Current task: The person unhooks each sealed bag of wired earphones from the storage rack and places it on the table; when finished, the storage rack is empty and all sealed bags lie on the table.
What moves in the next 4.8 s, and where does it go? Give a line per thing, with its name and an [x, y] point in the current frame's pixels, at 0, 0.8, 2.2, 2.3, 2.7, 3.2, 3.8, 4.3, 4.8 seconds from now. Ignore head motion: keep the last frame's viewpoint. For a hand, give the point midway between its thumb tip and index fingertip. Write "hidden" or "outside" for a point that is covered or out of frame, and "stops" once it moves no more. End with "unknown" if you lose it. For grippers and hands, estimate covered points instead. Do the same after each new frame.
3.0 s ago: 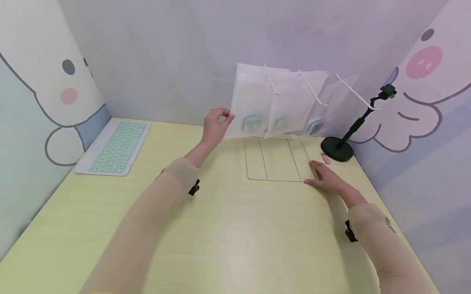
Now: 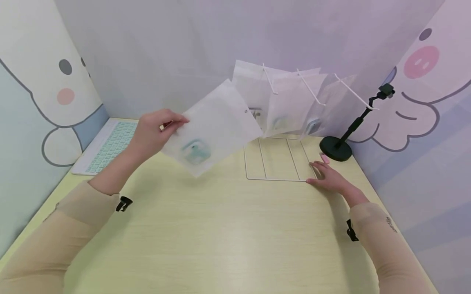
sealed bag of teal earphones: hidden [184, 132] [177, 145] [177, 145] [178, 139] stops
left hand: [182, 123] [163, 136] [159, 155] [159, 153] [176, 134] [215, 114] [239, 106] [243, 113] [240, 114]

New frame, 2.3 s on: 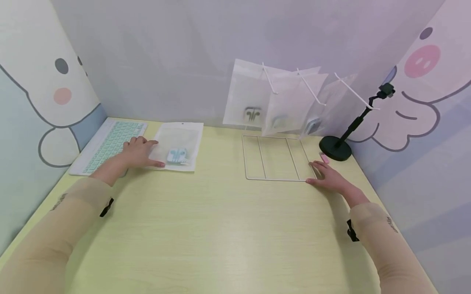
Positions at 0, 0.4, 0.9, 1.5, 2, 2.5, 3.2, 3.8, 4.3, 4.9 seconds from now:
sealed bag of black earphones: [249, 95] [249, 95] [249, 95] [249, 95] [252, 97] [250, 95] [246, 95] [241, 97] [239, 101] [239, 111]
left hand: [158, 154] [175, 134] [214, 114] [238, 105] [242, 113] [240, 114] [232, 114] [221, 109] [216, 113] [214, 124]

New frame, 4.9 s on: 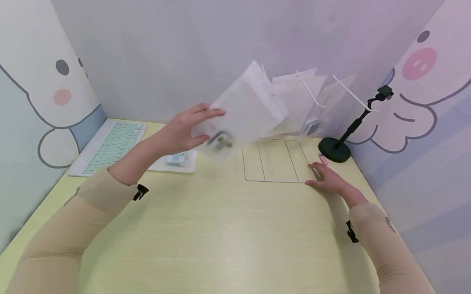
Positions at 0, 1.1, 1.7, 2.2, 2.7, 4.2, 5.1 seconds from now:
sealed bag of black earphones: [239, 113] [227, 133] [195, 162] [182, 185] [164, 207] [145, 206] [145, 206]
left hand: [214, 125] [200, 142] [172, 171] [158, 189] [145, 198] [153, 170] [226, 123]

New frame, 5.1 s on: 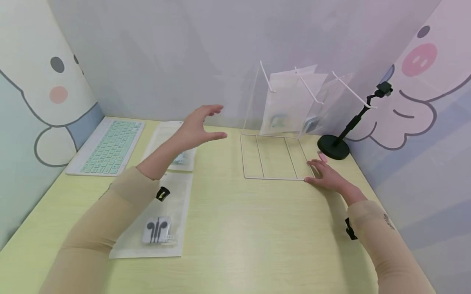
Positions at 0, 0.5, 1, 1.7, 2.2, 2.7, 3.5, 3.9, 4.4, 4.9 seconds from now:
sealed bag of white earphones: [288, 104] [288, 104] [288, 104] [288, 103] [284, 104] [281, 105] [284, 111] stops
left hand: [224, 121] [254, 113] [267, 104] [269, 109] [268, 110] [266, 108] [263, 106] [268, 115] [263, 123] [259, 128]

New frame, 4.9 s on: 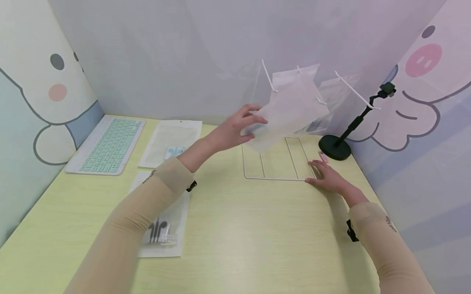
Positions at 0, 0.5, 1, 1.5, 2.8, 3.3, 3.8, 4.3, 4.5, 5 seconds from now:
sealed bag of white earphones: [286, 114] [281, 114] [280, 117] [280, 115] [282, 116] [285, 115] [283, 118] [269, 127] [260, 129] [242, 149]
left hand: [260, 128] [254, 127] [253, 119] [250, 121] [256, 122] [252, 123] [250, 124] [240, 129] [234, 128] [220, 147]

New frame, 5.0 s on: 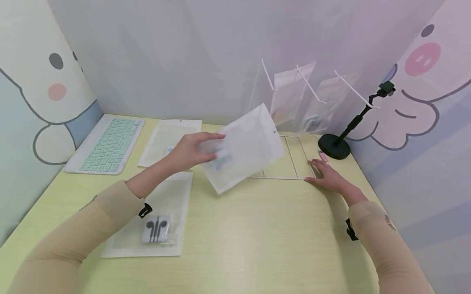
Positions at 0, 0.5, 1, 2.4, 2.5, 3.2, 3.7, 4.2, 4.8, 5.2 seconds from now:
sealed bag of white earphones: [242, 149] [232, 174] [223, 189] [220, 216] stops
left hand: [220, 147] [213, 171] [203, 188] [200, 226] [200, 223] [229, 169] [244, 160] stops

